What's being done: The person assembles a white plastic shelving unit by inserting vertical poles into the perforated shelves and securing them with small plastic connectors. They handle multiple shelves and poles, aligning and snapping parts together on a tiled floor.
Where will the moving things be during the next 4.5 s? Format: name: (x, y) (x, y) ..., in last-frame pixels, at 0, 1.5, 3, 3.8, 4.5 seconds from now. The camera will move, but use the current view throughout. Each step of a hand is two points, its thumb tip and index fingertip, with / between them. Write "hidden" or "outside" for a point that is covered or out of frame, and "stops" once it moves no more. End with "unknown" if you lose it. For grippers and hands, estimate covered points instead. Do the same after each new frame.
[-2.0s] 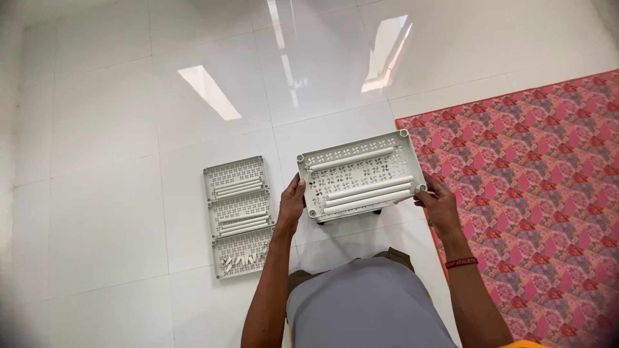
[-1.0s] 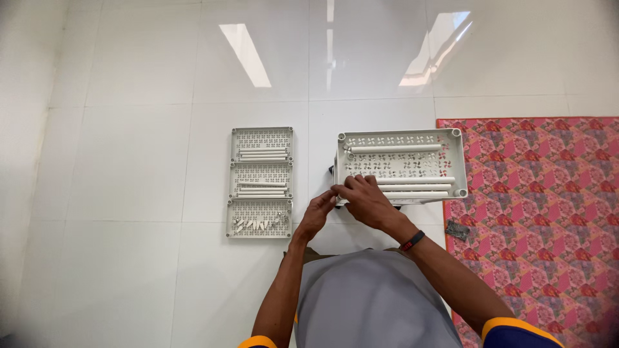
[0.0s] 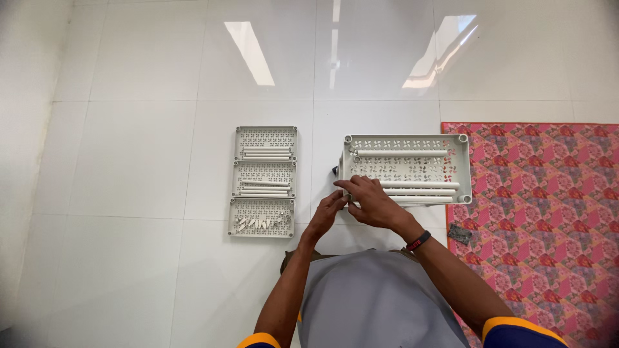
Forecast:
left hand: (345, 197)/(352, 197) (347, 193)/(352, 187) (349, 152)/(353, 142) (352, 156)/(355, 146) (350, 158)/(355, 146)
right hand: (350, 206)/(337, 185) (354, 204)/(360, 202) (359, 138)/(357, 144) stops

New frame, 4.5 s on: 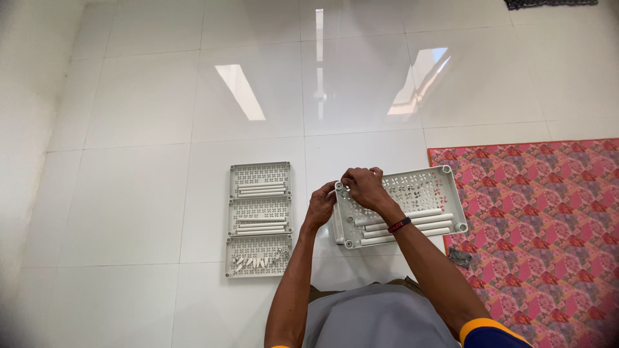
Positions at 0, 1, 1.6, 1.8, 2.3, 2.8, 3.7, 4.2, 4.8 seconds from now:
white perforated shelf of the wheeled rack: (400, 207) (399, 210) (401, 207) (405, 212) (412, 208) (407, 212) (401, 218) (404, 216) (393, 218)
left hand: (338, 194)/(342, 182) (332, 191)/(342, 184) (332, 185)/(341, 185) (336, 186)/(347, 188) (345, 188)/(353, 190) (344, 186)/(344, 191) (333, 188)/(339, 187) (334, 187)/(336, 183) (343, 215)/(334, 208)
right hand: (345, 180)/(344, 184) (344, 183)/(345, 186) (338, 183)/(346, 186) (341, 187)/(351, 190) (348, 186)/(357, 187) (345, 194)/(354, 195) (352, 198)/(354, 201) (347, 196)/(347, 196) (425, 181)/(436, 165)

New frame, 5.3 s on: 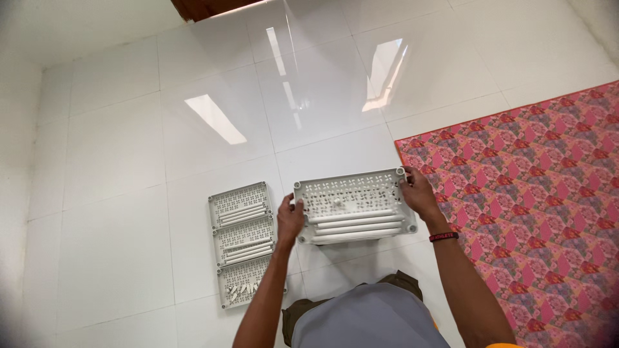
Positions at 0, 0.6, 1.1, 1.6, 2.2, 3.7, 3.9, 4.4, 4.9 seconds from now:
white perforated shelf of the wheeled rack: (355, 206) (321, 197) (312, 198) (312, 195) (312, 188) (313, 190) (312, 193) (311, 197) (310, 197)
left hand: (300, 202)/(294, 195) (278, 166)/(273, 158) (371, 206)/(367, 180) (354, 225)/(346, 221) (331, 223)/(341, 229) (342, 225)/(348, 235) (339, 221)/(340, 236) (376, 205)/(369, 171) (376, 208)/(361, 185)
right hand: (400, 180)/(401, 169) (371, 197)/(377, 186) (367, 198)/(365, 190) (365, 194)/(365, 188) (344, 238)/(338, 227) (347, 233)/(340, 235) (359, 226)/(351, 227) (368, 200)/(364, 184) (367, 198)/(361, 187)

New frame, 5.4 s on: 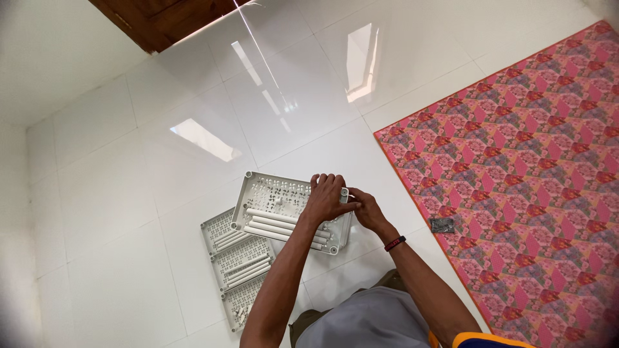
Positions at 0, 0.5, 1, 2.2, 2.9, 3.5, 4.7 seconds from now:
white perforated shelf of the wheeled rack: (290, 212) (292, 213) (292, 215) (319, 191) (327, 185) stops
left hand: (359, 208)/(341, 189) (358, 219)/(343, 187) (360, 222)/(349, 189) (269, 228)/(280, 225) (284, 227)/(286, 215) (289, 227)/(286, 216) (294, 229)/(302, 224)
right hand: (352, 200)/(343, 190) (346, 189)/(338, 194) (348, 192)/(345, 189) (375, 191)/(372, 185) (387, 184)/(383, 182) (385, 182)/(378, 176) (385, 177)/(389, 170)

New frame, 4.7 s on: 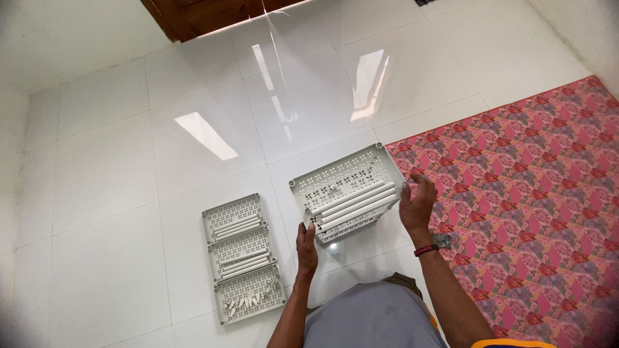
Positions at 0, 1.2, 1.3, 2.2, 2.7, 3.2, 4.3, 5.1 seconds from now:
white perforated shelf of the wheeled rack: (348, 190) (364, 187) (366, 187) stops
white plastic pole: (348, 197) (337, 190) (345, 200) (334, 229) (335, 235) (335, 227) (335, 221) (334, 220)
left hand: (312, 224)/(318, 221) (331, 227)/(334, 220) (336, 225)/(338, 222) (341, 236)/(335, 227) (336, 236)/(334, 227) (338, 238)/(336, 224) (337, 237)/(338, 231) (335, 237)/(335, 234)
right hand: (405, 184)/(409, 178) (346, 194)/(345, 185) (344, 199)/(344, 189) (340, 228)/(336, 218) (321, 240)/(327, 241) (313, 221)/(325, 231) (315, 219)/(335, 231) (311, 209)/(332, 225)

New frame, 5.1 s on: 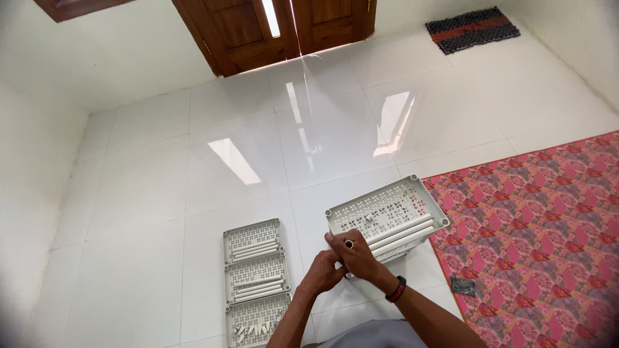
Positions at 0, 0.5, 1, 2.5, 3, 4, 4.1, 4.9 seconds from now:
white plastic pole: (348, 246) (346, 253) (348, 247) (348, 251) (352, 248) (349, 259) stops
right hand: (327, 236)/(347, 255) (327, 259)/(348, 268) (334, 230)/(345, 253) (329, 263)/(344, 264) (331, 239)/(349, 257) (329, 266)/(350, 275) (328, 260)/(349, 271) (329, 266)/(352, 272)

